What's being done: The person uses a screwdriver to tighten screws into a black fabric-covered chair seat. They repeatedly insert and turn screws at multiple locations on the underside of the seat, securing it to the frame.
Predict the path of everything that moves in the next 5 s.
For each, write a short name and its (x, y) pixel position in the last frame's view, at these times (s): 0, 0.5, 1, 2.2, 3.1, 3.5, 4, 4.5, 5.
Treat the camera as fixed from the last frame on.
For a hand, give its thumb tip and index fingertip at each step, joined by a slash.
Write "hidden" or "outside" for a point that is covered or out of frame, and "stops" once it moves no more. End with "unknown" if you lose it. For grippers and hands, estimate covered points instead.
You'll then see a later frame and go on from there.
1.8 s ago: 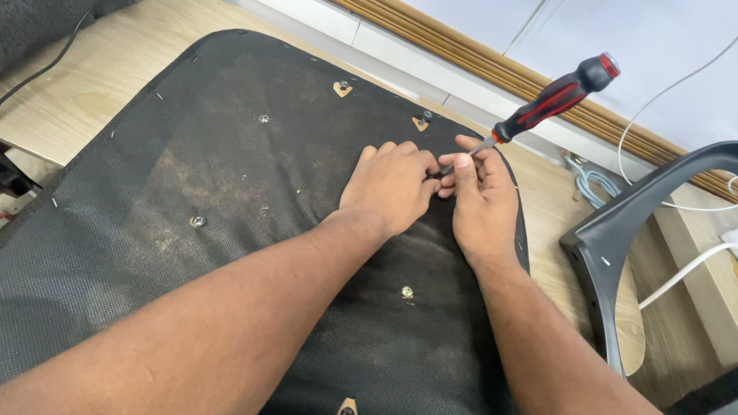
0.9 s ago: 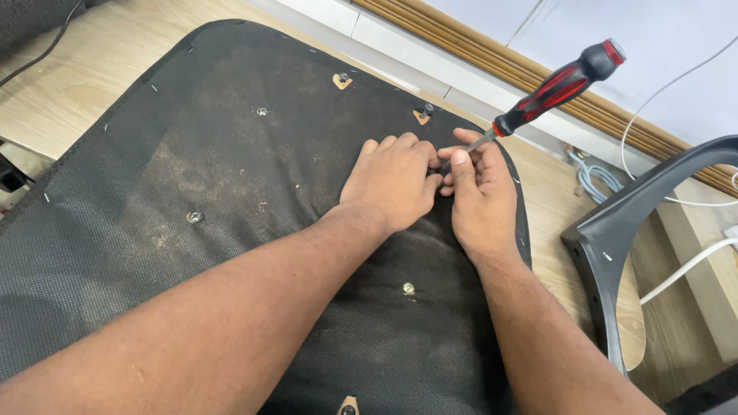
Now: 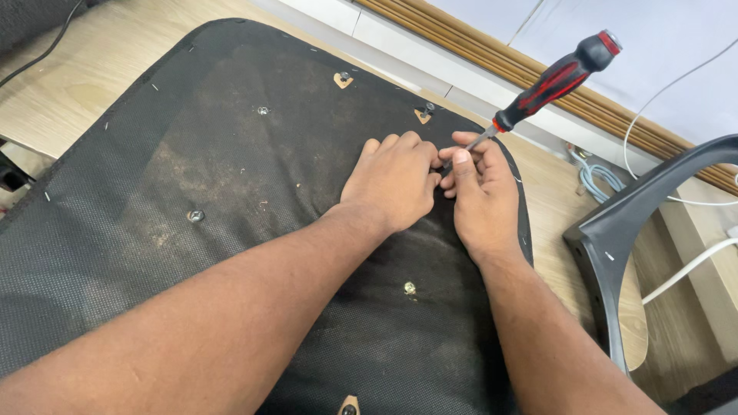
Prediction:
red and black screwdriver: (533, 100) (533, 106) (523, 99) (476, 100) (430, 96) (520, 111) (524, 109) (520, 105) (509, 89)
left hand: (432, 175)/(430, 168) (434, 176)/(433, 165) (437, 181)/(430, 166) (429, 181)/(430, 149) (425, 180)/(420, 158) (438, 185)/(423, 170) (436, 182)/(421, 168) (428, 181)/(425, 162) (428, 181)/(422, 169)
right hand: (460, 154)/(454, 142) (461, 152)/(455, 140) (453, 151)/(455, 146) (482, 152)/(471, 167) (452, 150)/(441, 169) (460, 150)/(452, 148) (460, 152)/(454, 146) (455, 151)/(454, 144) (442, 145)/(455, 153)

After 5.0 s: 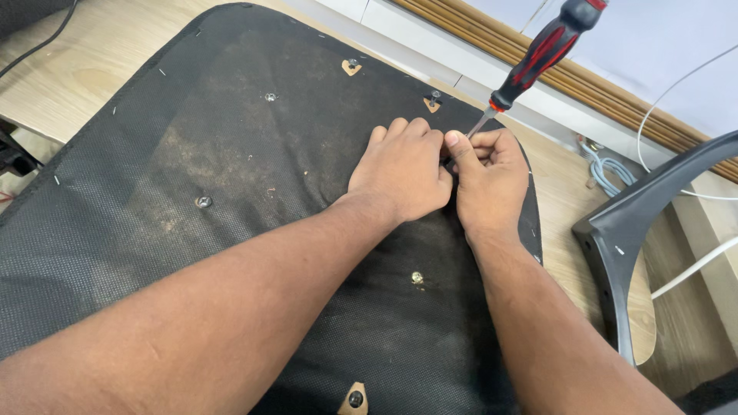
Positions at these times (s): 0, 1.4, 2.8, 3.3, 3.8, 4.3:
red and black screwdriver: (522, 77) (530, 91) (531, 98) (525, 90) (531, 106) (529, 102)
right hand: (453, 134)/(466, 144) (460, 140)/(460, 139) (459, 143)/(459, 140) (467, 143)/(464, 128) (461, 140)/(464, 141) (465, 146)/(464, 135)

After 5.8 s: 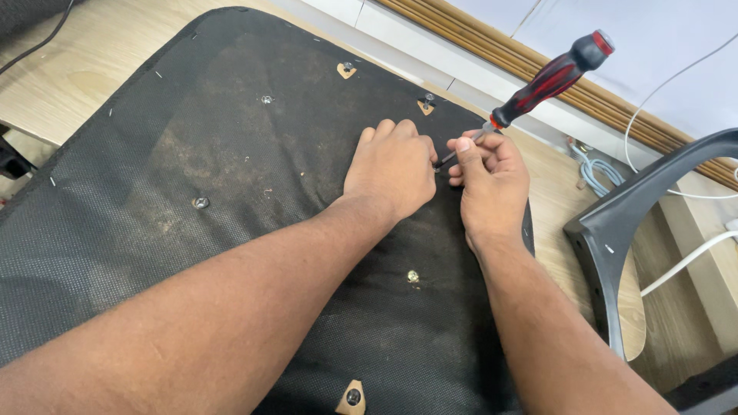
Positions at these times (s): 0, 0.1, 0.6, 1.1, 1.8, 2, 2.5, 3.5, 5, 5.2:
red and black screwdriver: (525, 100) (525, 100) (525, 99) (526, 108) (527, 102) (529, 106) (526, 100) (523, 103) (510, 85) (522, 98)

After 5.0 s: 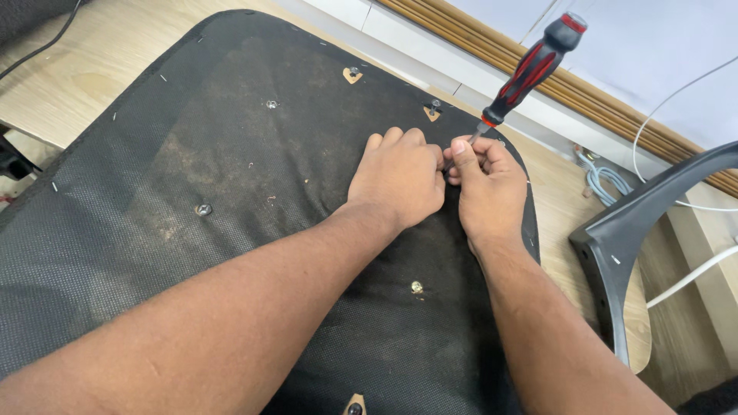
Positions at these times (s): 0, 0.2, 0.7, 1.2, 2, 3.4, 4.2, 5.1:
red and black screwdriver: (513, 92) (525, 106) (514, 114) (501, 106) (494, 112) (491, 108) stops
right hand: (458, 143)/(455, 146) (457, 146)/(454, 144) (538, 29)/(544, 72) outside/(534, 47) (541, 11)/(515, 20) (512, 10)/(513, 50) (529, 5)/(515, 43) outside/(517, 48)

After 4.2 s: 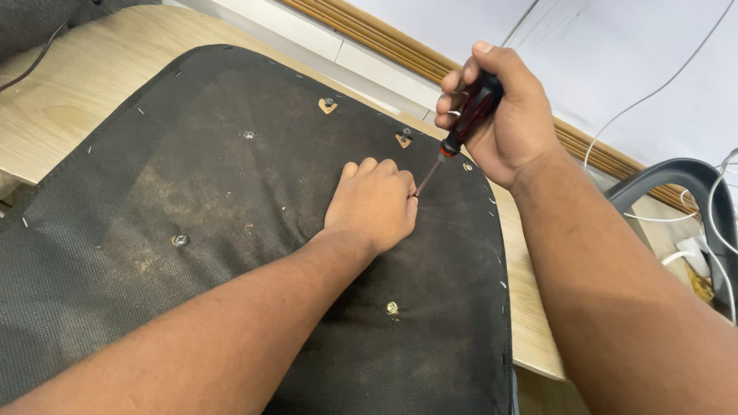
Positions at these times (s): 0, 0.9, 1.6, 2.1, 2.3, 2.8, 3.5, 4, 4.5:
red and black screwdriver: (460, 133) (458, 136) (469, 140) (474, 149) (475, 149) (480, 140) (495, 141) (508, 152) (467, 130)
left hand: (414, 199)/(405, 194) (414, 203)/(404, 192) (413, 200)/(405, 193) (413, 201)/(404, 194) (413, 200)/(405, 192) (408, 205)/(403, 196) (403, 163)/(412, 141) (419, 142)/(403, 139) (408, 135)/(400, 134)
right hand: (487, 47)/(477, 80) (489, 41)/(478, 85) (514, 48)/(505, 81) (534, 55)/(517, 93) (538, 64)/(522, 100) (452, 138)/(445, 150) (441, 162)/(431, 168) (459, 167)/(438, 173) (463, 154)/(449, 177)

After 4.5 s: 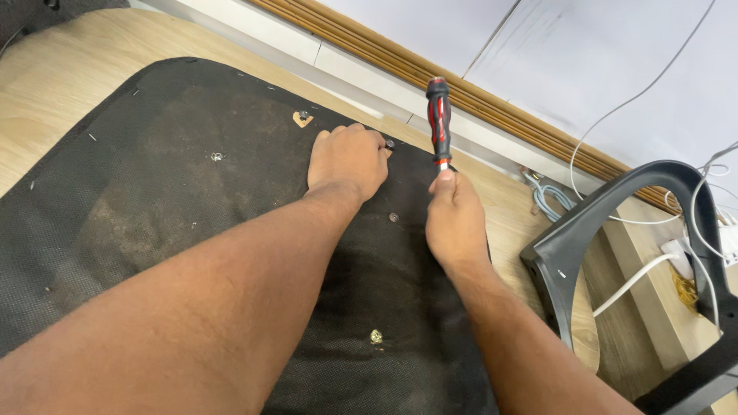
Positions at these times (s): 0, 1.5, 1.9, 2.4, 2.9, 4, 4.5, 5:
red and black screwdriver: (442, 144) (429, 169) (430, 171) (426, 169) (424, 164) (429, 170) stops
left hand: (385, 151)/(378, 149) (391, 145)/(394, 140) (389, 147)/(395, 138) (387, 146)/(395, 130) (391, 141)/(383, 131) (391, 162)/(395, 157) (392, 162)/(396, 155) (396, 169)/(398, 160)
right hand: (439, 168)/(427, 190) (444, 182)/(435, 202) (444, 184)/(435, 203) (440, 183)/(432, 206) (436, 182)/(426, 206) (438, 187)/(429, 209) stops

